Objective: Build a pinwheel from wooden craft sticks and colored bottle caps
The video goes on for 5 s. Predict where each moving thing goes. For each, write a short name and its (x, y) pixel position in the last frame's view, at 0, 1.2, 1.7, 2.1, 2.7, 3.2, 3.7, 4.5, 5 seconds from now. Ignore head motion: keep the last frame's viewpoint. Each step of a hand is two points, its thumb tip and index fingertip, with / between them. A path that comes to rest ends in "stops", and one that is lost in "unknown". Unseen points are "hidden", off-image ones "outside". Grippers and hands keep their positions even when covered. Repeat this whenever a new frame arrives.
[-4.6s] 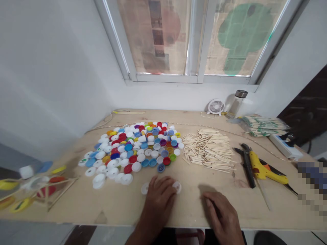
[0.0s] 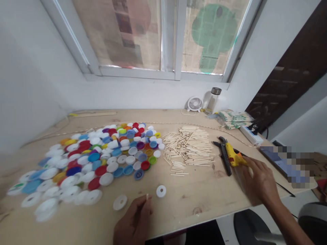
yellow hot glue gun: (235, 157) (236, 164) (187, 208) (182, 216) (180, 215) (179, 217) (180, 216) (217, 185) (210, 190)
short wooden stick: (147, 199) (152, 199) (152, 196) (154, 197) (154, 196) (154, 197) (154, 197) (154, 192) (155, 193)
left hand: (150, 201)/(152, 202) (153, 204)/(157, 198) (151, 202)/(156, 194) (152, 201)/(157, 196) (153, 201)/(157, 195) (152, 201)/(157, 197) (152, 202)/(156, 196) (149, 195)/(154, 191) (151, 196)/(155, 193)
right hand: (243, 166)/(241, 159) (232, 170)/(224, 167) (184, 218)/(183, 216) (179, 222)/(180, 219) (178, 222)/(179, 217) (179, 223)/(181, 219) (180, 218)/(184, 218) (213, 191)/(210, 181) (207, 196)/(205, 193)

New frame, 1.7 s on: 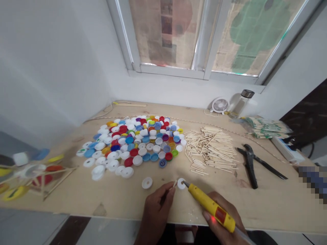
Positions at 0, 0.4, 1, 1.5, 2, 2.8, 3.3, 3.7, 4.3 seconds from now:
yellow hot glue gun: (210, 206) (202, 211) (200, 210) (200, 212) (200, 211) (241, 193) (232, 196) (231, 198) (230, 198)
left hand: (174, 190)/(177, 185) (176, 189)/(178, 186) (176, 190)/(178, 186) (175, 190)/(178, 188) (175, 190)/(178, 186) (172, 183)/(176, 181) (173, 185)/(176, 183) stops
right hand: (206, 214)/(204, 213) (199, 216)/(200, 215) (198, 216)/(198, 212) (200, 218)/(200, 215) (200, 214)/(202, 215) (235, 198)/(232, 188) (227, 202)/(226, 198) stops

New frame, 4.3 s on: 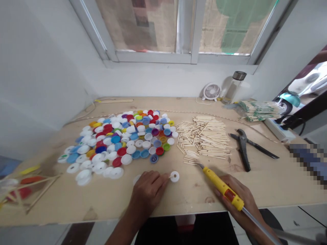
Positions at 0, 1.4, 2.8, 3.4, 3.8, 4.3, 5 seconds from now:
white bottle cap with a hole: (136, 180) (136, 180) (138, 176) (136, 165) stops
yellow hot glue gun: (222, 186) (221, 187) hidden (232, 188) (235, 188) stops
left hand: (166, 179)/(169, 178) (165, 180)/(169, 179) (136, 182)/(139, 175) (168, 176)/(173, 174) (185, 166)/(188, 168) (190, 168)/(190, 170) (198, 169)/(197, 170)

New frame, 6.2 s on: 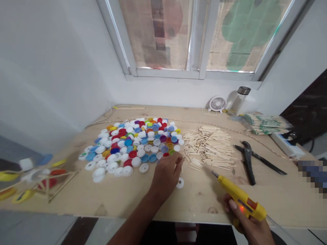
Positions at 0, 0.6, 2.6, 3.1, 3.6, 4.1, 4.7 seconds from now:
yellow hot glue gun: (241, 197) (228, 182) (222, 190) (208, 199) (213, 195) (206, 213) (206, 213)
short wooden stick: (182, 165) (200, 177) hidden (189, 206) (178, 198) (175, 193) (176, 192)
left hand: (181, 162)/(183, 164) (206, 180)/(202, 182) unknown
right hand: (229, 200)/(227, 200) (219, 186)/(213, 181) (217, 195)/(211, 194) (193, 204)/(193, 201) (201, 202)/(200, 201) (200, 222)/(202, 219) (200, 220)/(206, 224)

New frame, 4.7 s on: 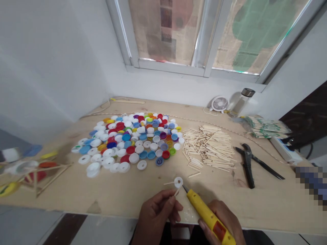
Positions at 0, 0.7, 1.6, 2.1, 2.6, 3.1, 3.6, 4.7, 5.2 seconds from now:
yellow hot glue gun: (209, 217) (209, 218) (229, 203) (263, 179) (257, 172) (261, 177) stops
short wooden stick: (176, 193) (177, 194) (177, 195) (179, 196) (180, 198) (185, 200) (196, 194) (186, 181) (186, 182)
right hand: (200, 223)/(206, 227) (201, 223)/(209, 227) (224, 206)/(223, 207) (267, 185)/(261, 176) (268, 183)/(259, 169) (213, 204)/(206, 200) (194, 196)/(193, 201) (190, 183)/(187, 185) (190, 183)/(187, 186)

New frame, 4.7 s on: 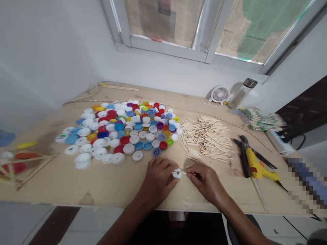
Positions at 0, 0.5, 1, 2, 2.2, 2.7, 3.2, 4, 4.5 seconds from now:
short wooden stick: (191, 166) (191, 166) (191, 166) (191, 166) (191, 166) (191, 166) (181, 182) (180, 202) (177, 204)
left hand: (176, 177)/(180, 173) (175, 177)/(180, 173) (175, 177)/(180, 173) (166, 181)/(173, 170) (165, 180)/(170, 170) (162, 180)/(169, 172) (169, 188)/(177, 181) (167, 213)/(174, 213) (170, 210)/(178, 212)
right hand: (188, 173)/(185, 176) (189, 173)/(185, 177) (189, 173)/(186, 177) (197, 174)/(191, 172) (198, 168)/(194, 169) (196, 165)/(195, 168) (190, 184)/(188, 189) (182, 207)/(179, 209) (183, 208)/(181, 216)

